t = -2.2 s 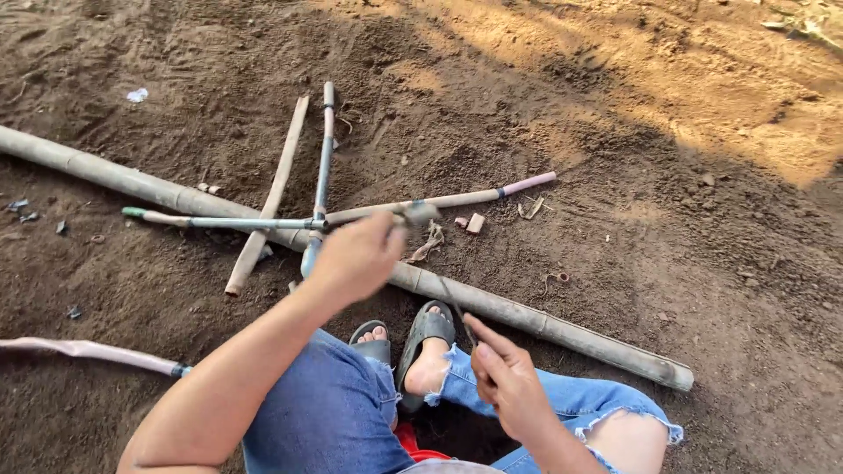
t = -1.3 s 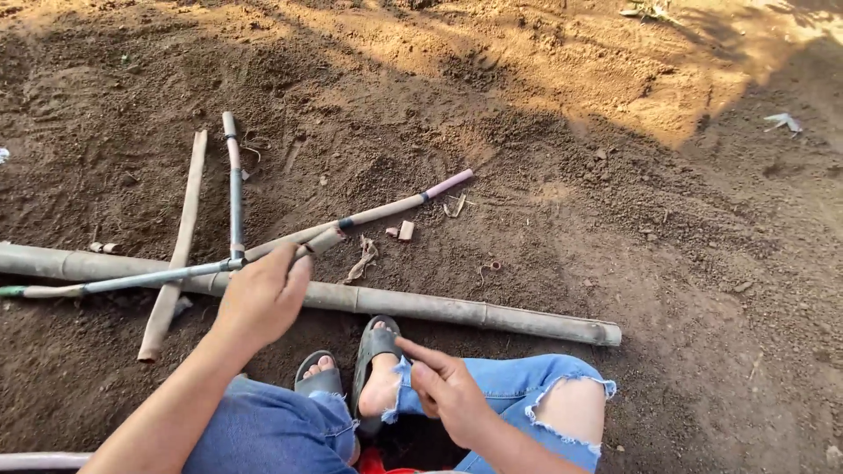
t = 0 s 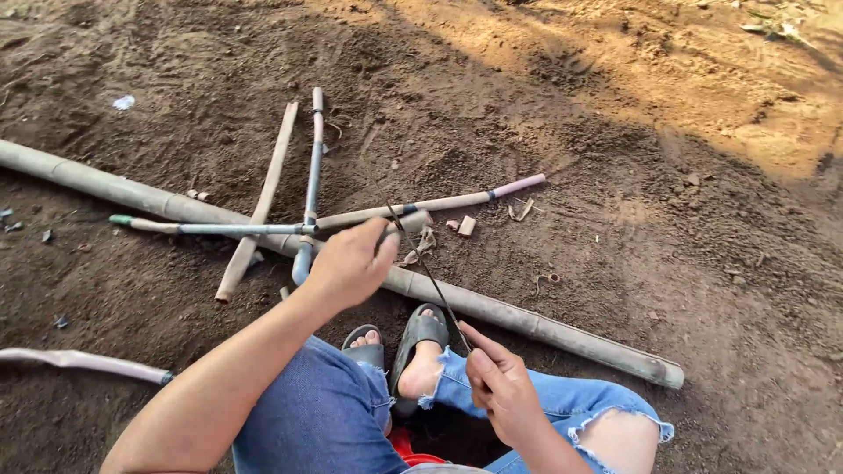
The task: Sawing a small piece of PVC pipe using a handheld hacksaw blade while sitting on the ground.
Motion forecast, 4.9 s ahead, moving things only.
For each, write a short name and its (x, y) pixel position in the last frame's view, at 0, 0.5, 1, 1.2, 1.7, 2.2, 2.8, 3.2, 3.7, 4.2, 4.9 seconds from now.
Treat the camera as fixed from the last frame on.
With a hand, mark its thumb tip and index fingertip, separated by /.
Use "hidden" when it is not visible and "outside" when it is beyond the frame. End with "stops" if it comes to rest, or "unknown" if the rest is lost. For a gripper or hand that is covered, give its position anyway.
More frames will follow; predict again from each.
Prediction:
short gray PVC pipe piece: (406, 224) (409, 225) (394, 221) (418, 248) (422, 251) (420, 249) (413, 233) (404, 225) (402, 225) (394, 224) (387, 223)
hacksaw blade: (429, 276) (432, 274) (428, 283) (427, 276) (422, 261) (423, 261) (434, 285) (440, 285) (451, 294) (435, 289) (435, 295)
left hand: (395, 247)/(382, 251) (401, 249)/(389, 256) (387, 241)/(381, 249) (393, 251)/(385, 256) (407, 264)/(394, 270) (408, 268)/(393, 270) (402, 255)/(392, 258) (381, 228)/(399, 252) (398, 248)/(391, 233) (388, 245)/(376, 237) (367, 238)/(370, 244)
right hand: (474, 355)/(460, 329) (481, 355)/(466, 329) (480, 360)/(464, 334) (474, 356)/(460, 331) (470, 351)/(458, 324) (469, 350)/(456, 324) (474, 357)/(461, 327) (486, 376)/(477, 339) (494, 381)/(485, 346) (500, 389)/(489, 358) (501, 397)/(491, 366)

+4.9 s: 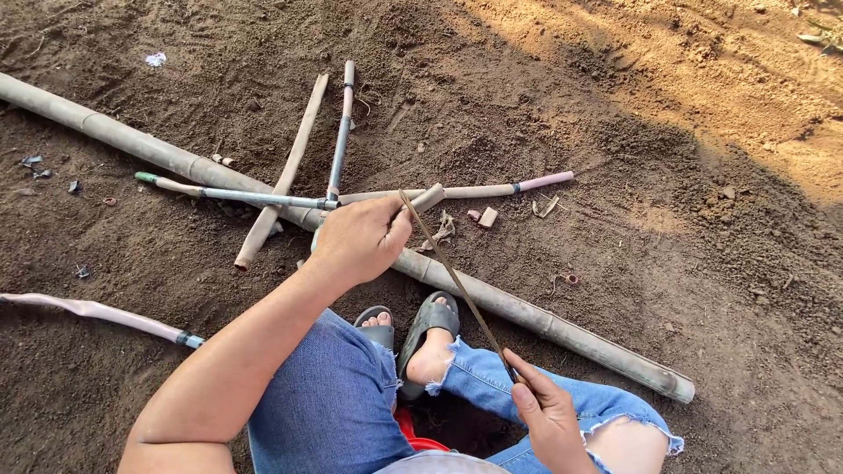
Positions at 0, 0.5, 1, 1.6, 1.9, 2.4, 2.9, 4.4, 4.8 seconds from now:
short gray PVC pipe piece: (419, 203) (426, 209) (416, 204) (438, 224) (428, 218) (435, 221) (429, 215) (447, 236) (443, 234)
hacksaw blade: (456, 280) (451, 271) (443, 267) (444, 259) (437, 257) (447, 267) stops
left hand: (398, 216)/(398, 223) (410, 223)/(404, 225) (401, 219)/(389, 228) (421, 239)/(408, 241) (410, 230)/(396, 235) (420, 238)/(406, 234) (422, 236)/(404, 239) (436, 251)/(417, 250) (433, 251)/(414, 252)
right hand: (515, 388)/(506, 357) (506, 379)/(498, 347) (501, 373)/(490, 343) (496, 366)/(487, 338) (494, 368)/(485, 339) (492, 370)/(482, 337) (496, 367)/(486, 336) (492, 354)/(481, 324) (491, 354)/(481, 324)

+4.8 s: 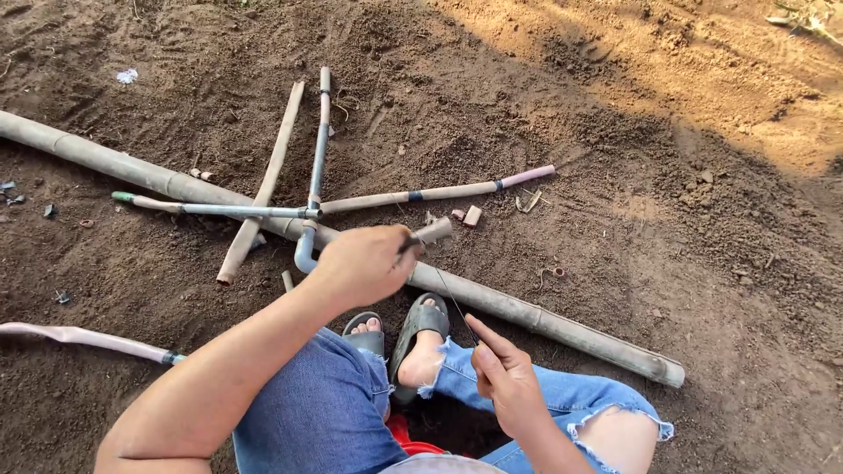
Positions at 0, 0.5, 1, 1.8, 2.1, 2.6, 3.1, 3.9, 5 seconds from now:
short gray PVC pipe piece: (424, 234) (415, 224) (420, 229) (418, 231) (424, 235) (424, 238) (410, 225) (414, 238) (409, 224)
hacksaw blade: (435, 266) (435, 265) (435, 266) (435, 270) (425, 252) (426, 254) (422, 259) (406, 245) (567, 242)
left hand: (414, 251)/(397, 253) (406, 244)/(393, 247) (408, 247)/(391, 247) (402, 242)/(389, 252) (404, 246)/(397, 254) (409, 257)/(394, 252) (401, 248)/(384, 246) (402, 260)/(380, 257) (399, 229)/(394, 241)
right hand: (480, 349)/(468, 321) (484, 353)/(472, 324) (485, 356)/(473, 327) (494, 370)/(480, 340) (489, 362)/(476, 333) (488, 361)/(478, 331) (486, 366)/(475, 337) (474, 359)/(459, 331) (564, 353)/(556, 326)

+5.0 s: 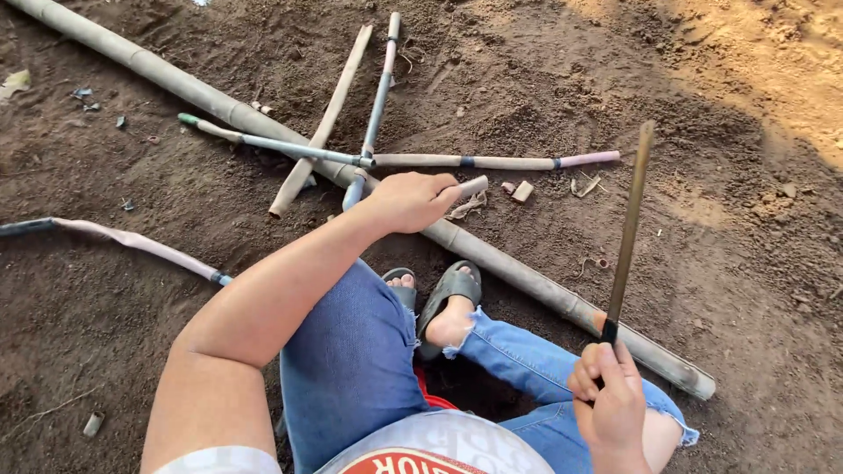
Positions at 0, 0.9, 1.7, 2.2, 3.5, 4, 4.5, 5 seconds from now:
short gray PVC pipe piece: (462, 190) (511, 191) (515, 176) (474, 162) (534, 196) (522, 183) (498, 177) (506, 203)
hacksaw blade: (627, 237) (553, 239) (526, 234) (500, 232) (536, 215) (526, 203) (505, 213) (506, 205)
left hand: (453, 192)/(443, 205) (503, 201)/(508, 183) (502, 194)/(497, 174) (464, 178)/(448, 179) (519, 206)/(518, 182) (504, 210)/(492, 208) (493, 189)/(471, 186) (491, 212)/(478, 205)
right hand: (599, 349)/(595, 320) (557, 355)/(551, 322) (548, 346)/(539, 315) (535, 331)/(527, 295) (563, 324)/(559, 296) (547, 304)/(543, 276) (534, 317)/(528, 289) (531, 317)/(525, 288)

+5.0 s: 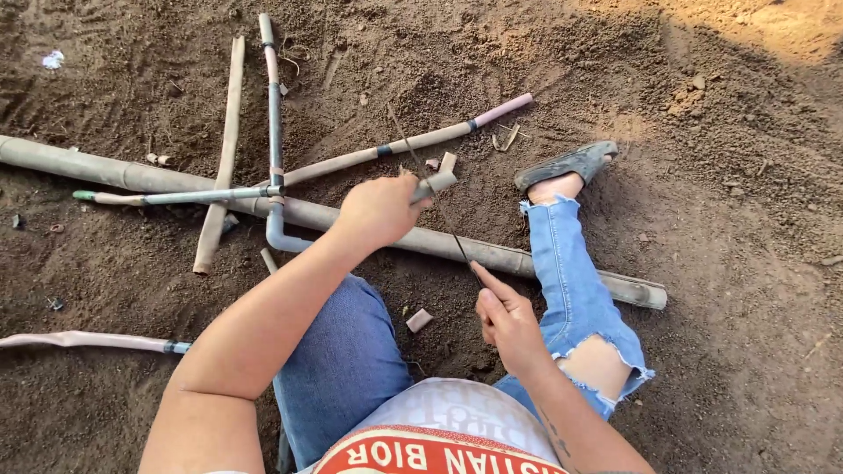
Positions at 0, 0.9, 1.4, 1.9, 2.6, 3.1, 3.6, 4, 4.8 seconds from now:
short gray PVC pipe piece: (431, 186) (435, 181) (428, 174) (430, 175) (433, 160) (446, 163) (451, 184) (433, 189) (417, 191)
hacksaw blade: (431, 188) (446, 190) (452, 189) (432, 178) (448, 181) (442, 162) (432, 158) (410, 161) (407, 176)
left hand: (417, 201)/(405, 194) (428, 196)/(414, 194) (423, 192)/(407, 196) (423, 190)/(409, 197) (422, 182)/(412, 183) (431, 187)/(422, 188) (440, 211)/(429, 210) (419, 213)/(413, 205) (403, 209)/(387, 205)
right hand: (485, 293)/(474, 264) (497, 288)/(485, 263) (499, 295)/(495, 253) (488, 285)/(477, 243) (507, 284)/(494, 240) (502, 266)/(489, 219) (493, 273)/(481, 226) (474, 278)/(460, 234) (476, 288)/(460, 245)

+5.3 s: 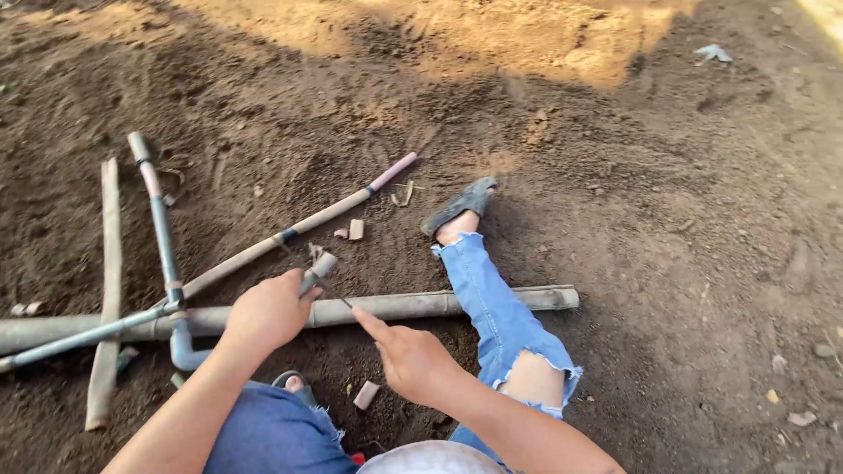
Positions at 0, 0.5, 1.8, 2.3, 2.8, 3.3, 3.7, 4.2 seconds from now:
short gray PVC pipe piece: (316, 271) (282, 262) (330, 268) (337, 269) (307, 258) (313, 269) (310, 252) (321, 258)
hacksaw blade: (303, 263) (295, 272) (324, 268) (315, 256) (310, 263) (316, 277) (320, 267) (324, 267)
left hand: (315, 296)/(294, 296) (285, 282)/(267, 293) (325, 292)/(313, 295) (334, 296)/(319, 296) (320, 288)/(311, 289) (312, 289)/(303, 302) (311, 275)/(299, 281) (317, 286)/(308, 285)
right hand: (384, 351)/(362, 309) (392, 360)/(365, 317) (392, 341)/(366, 301) (399, 345)/(375, 304) (400, 351)/(376, 310) (391, 352)/(366, 311) (393, 350)/(370, 311) (400, 344)/(374, 308)

